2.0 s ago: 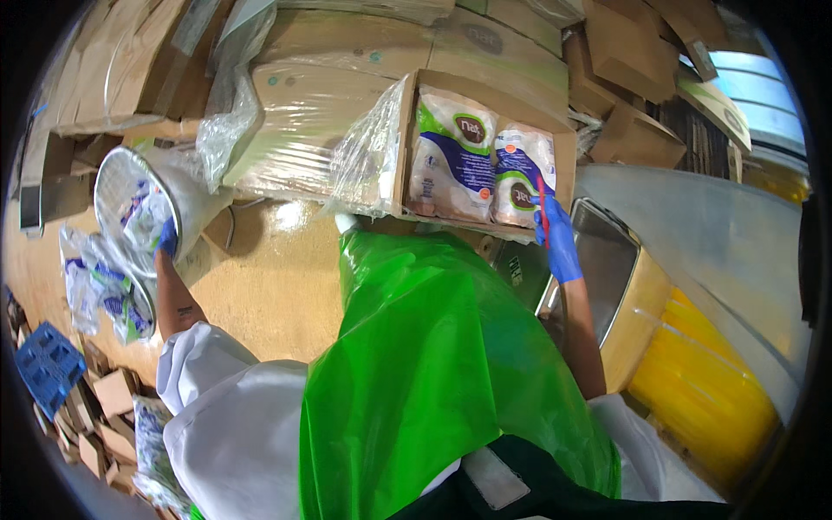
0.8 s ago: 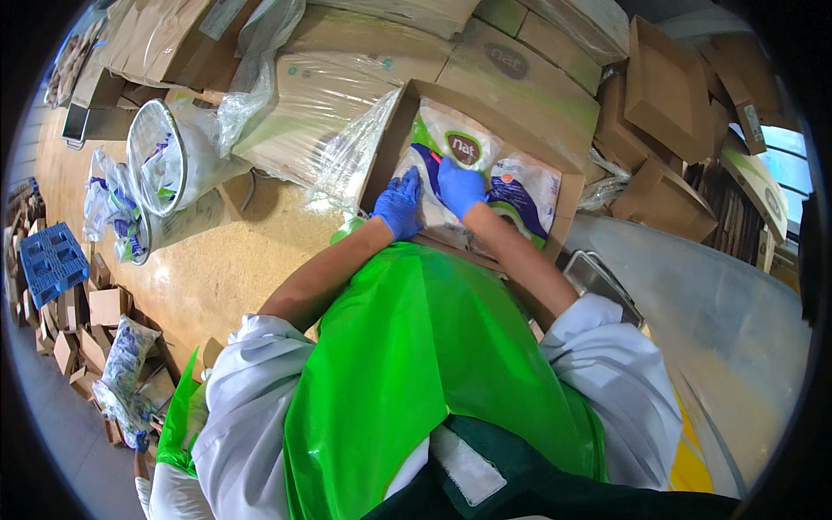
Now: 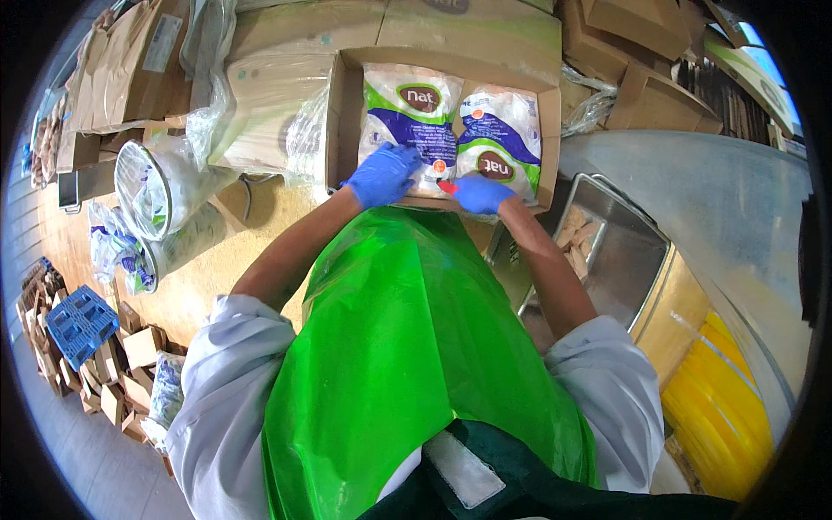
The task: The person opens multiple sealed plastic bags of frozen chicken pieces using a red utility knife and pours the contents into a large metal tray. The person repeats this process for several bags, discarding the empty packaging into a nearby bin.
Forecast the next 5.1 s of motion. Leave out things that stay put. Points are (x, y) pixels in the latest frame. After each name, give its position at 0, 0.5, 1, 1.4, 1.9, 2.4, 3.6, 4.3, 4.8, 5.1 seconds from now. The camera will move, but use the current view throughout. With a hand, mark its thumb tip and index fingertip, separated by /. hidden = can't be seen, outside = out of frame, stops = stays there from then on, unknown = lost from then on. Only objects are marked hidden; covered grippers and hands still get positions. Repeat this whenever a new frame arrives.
red utility knife: (450, 188) (462, 201) (459, 165) (414, 146) (384, 125) (385, 120) (387, 94) (482, 221) (517, 223) (536, 187)
printed plastic chicken bag: (408, 130) (407, 130) (407, 130) (403, 140) (393, 170) (389, 169) (407, 185) (421, 191) (443, 196) (467, 194)
left hand: (410, 185)/(417, 159) (421, 192)/(431, 172) (406, 181)/(410, 175) (403, 185)/(407, 181) (415, 222)/(420, 214) (387, 181)/(387, 174) (400, 224)/(403, 215) (405, 191)/(403, 194) (436, 198)/(431, 200) (471, 215)/(466, 217)
right hand: (460, 197)/(459, 193) (463, 194)/(470, 205) (473, 177)/(470, 167) (425, 134)/(419, 129) (376, 106)/(369, 103) (387, 102)/(377, 95) (410, 98)/(408, 93) (493, 231)/(497, 224) (531, 237)/(528, 219) (547, 201)/(547, 194)

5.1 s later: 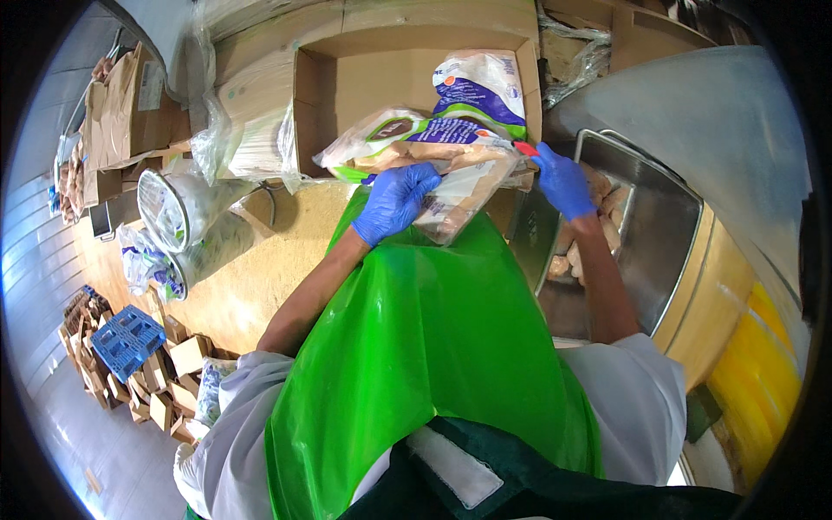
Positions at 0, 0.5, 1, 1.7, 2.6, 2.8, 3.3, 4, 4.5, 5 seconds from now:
red utility knife: (526, 149) (526, 103) (420, 154) (411, 205) (470, 179) (497, 216) (670, 353) (673, 373) (683, 453) (692, 393)
printed plastic chicken bag: (426, 162) (409, 193) (410, 188) (380, 190) (396, 170) (431, 166) (640, 289) (644, 304) (683, 359) (665, 314)
left hand: (435, 184)/(433, 187) (383, 186)/(384, 194) (382, 170)/(382, 179) (391, 148)/(393, 158) (349, 123)/(365, 122) (363, 79)/(377, 83) (667, 229)/(667, 230) (679, 244)/(674, 244) (739, 294)/(730, 299) (678, 217)/(673, 222)
right hand: (542, 163)/(540, 155) (537, 116)/(538, 113) (453, 130)/(445, 124) (413, 220)/(424, 238) (460, 189)/(471, 164) (481, 219)/(491, 200) (665, 346)/(657, 349) (672, 362)/(664, 363) (689, 423)/(692, 415) (690, 377)/(689, 373)

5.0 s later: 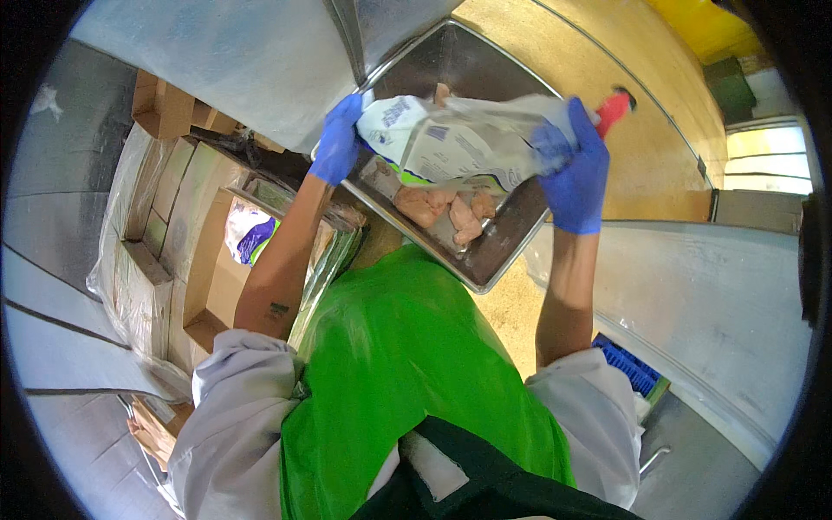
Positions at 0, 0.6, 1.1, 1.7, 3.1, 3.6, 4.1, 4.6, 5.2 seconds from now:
red utility knife: (611, 112) hidden (574, 158) (527, 121) (226, 271) (278, 242) (274, 181) (290, 183) (259, 274)
printed plastic chicken bag: (462, 140) (560, 158) (507, 130) (481, 142) (261, 485) (263, 462) (258, 478) (246, 469) (278, 460)
printed plastic chicken bag: (251, 233) (251, 233) (251, 233) (251, 233) (251, 233) (251, 233) (288, 221) (295, 214) (258, 300)
left hand: (359, 97)/(375, 98) (451, 180)/(472, 177) (440, 202)/(449, 158) (450, 177)/(454, 165) (261, 467)/(262, 475) (267, 450)/(270, 450) (267, 464)/(267, 462) (254, 455)/(250, 464) (274, 439)/(282, 437)
right hand: (580, 110)/(570, 112) (758, 90)/(722, 49) (532, 149)/(528, 148) (492, 133)/(495, 140) (240, 287)/(248, 284) (275, 256)/(294, 252) (272, 187)/(287, 184) (275, 189)/(285, 185) (247, 281)/(257, 263)

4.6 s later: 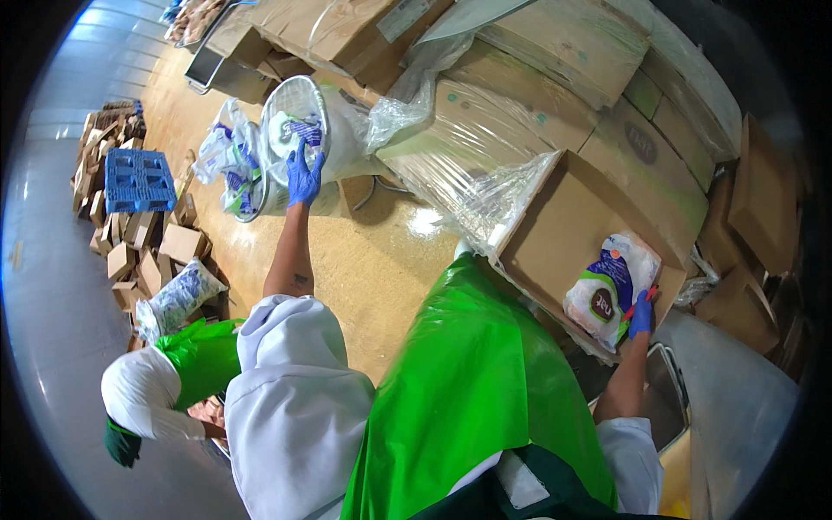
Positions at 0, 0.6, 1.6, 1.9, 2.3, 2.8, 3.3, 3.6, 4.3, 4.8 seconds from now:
red utility knife: (640, 304) (592, 274) (584, 220) (597, 244) (575, 273) (566, 296) (598, 242) (590, 230) (559, 304) (572, 305)
printed plastic chicken bag: (296, 136) (295, 154) (305, 138) stops
printed plastic chicken bag: (611, 289) (562, 242) (575, 248) (580, 260) (581, 262) (574, 264) (562, 253) (561, 249) (570, 251) (571, 248)
left hand: (323, 153)/(302, 137) (329, 147)/(330, 155) (556, 257)/(563, 218) (563, 260)/(574, 228) (563, 258)/(573, 228) (598, 231)/(596, 216) (581, 208)/(582, 207) (582, 202)/(582, 210) (568, 265)/(587, 259) (561, 272)/(574, 261)
right hand: (643, 289)/(639, 290) (594, 261)/(599, 264) (583, 238)/(588, 234) (588, 261)/(595, 259) (568, 283)/(567, 286) (569, 284)/(565, 295) (597, 255)/(598, 252) (590, 247)/(590, 246) (562, 286)/(554, 296) (572, 288)/(566, 306)

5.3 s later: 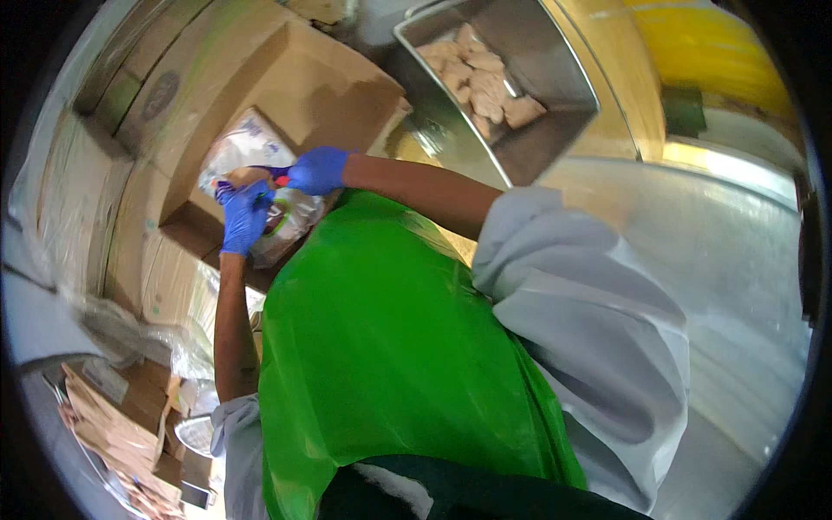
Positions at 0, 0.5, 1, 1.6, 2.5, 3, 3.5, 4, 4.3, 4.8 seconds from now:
red utility knife: (283, 181) (296, 180) (348, 184) (392, 210) (195, 167) (145, 184) (195, 165) (302, 197) (328, 201) (400, 188)
printed plastic chicken bag: (260, 182) (260, 196) (264, 209) (261, 218) (236, 224) (208, 255) (218, 244) (234, 230) (250, 216) (304, 188)
left hand: (266, 198)/(266, 195) (259, 194)/(261, 195) (257, 190)/(257, 196) (253, 208)/(255, 213) (315, 260)/(311, 256) (295, 286)/(293, 282) (302, 288)/(303, 279) (273, 220)/(270, 219) (278, 188)/(276, 190) (306, 176)/(307, 178)
right hand: (292, 186)/(301, 184) (312, 191)/(319, 185) (342, 185)/(360, 183) (377, 198)/(411, 200) (207, 165)/(191, 177) (144, 169)/(140, 169) (203, 151)/(191, 153) (290, 196)/(306, 205) (322, 205)/(349, 218) (398, 175)/(403, 190)

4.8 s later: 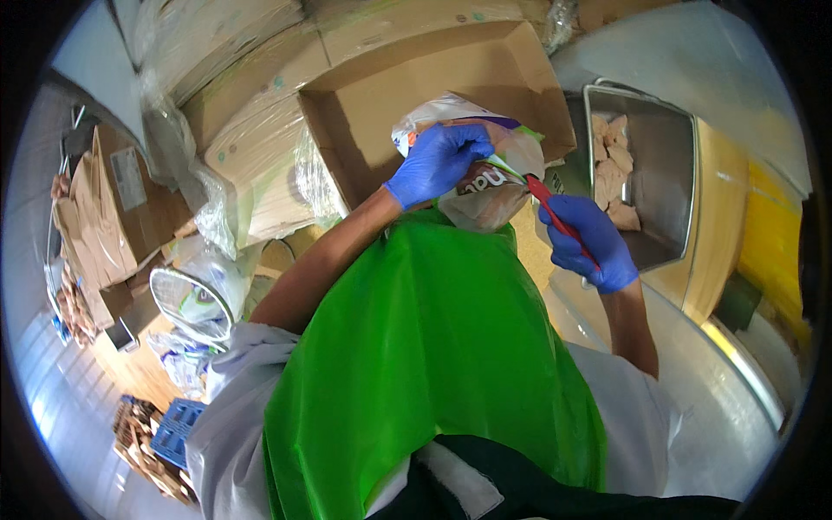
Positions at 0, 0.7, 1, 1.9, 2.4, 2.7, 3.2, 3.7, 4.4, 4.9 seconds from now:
red utility knife: (556, 218) (467, 185) (464, 179) (465, 154) (493, 150) (530, 146) (465, 172) (470, 171) (461, 155) (462, 173)
printed plastic chicken bag: (471, 159) (429, 126) (430, 121) (430, 114) (461, 104) (478, 124) (438, 129) (420, 132) (426, 130) (441, 136)
left hand: (479, 151)/(479, 153) (451, 129)/(448, 127) (461, 122)/(459, 121) (449, 130)/(452, 122) (468, 62)/(465, 70) (469, 63)/(466, 76) (395, 114)/(401, 128) (387, 155)/(382, 153) (417, 84)/(391, 86) (429, 95)/(407, 81)
right hand: (564, 208)/(556, 221) (465, 173)/(459, 170) (456, 171)/(456, 177) (463, 162)/(465, 162) (492, 172)/(499, 173) (518, 155)/(519, 148) (471, 177)/(473, 171) (469, 182)/(478, 172) (479, 159)/(478, 152) (476, 178)/(471, 166)

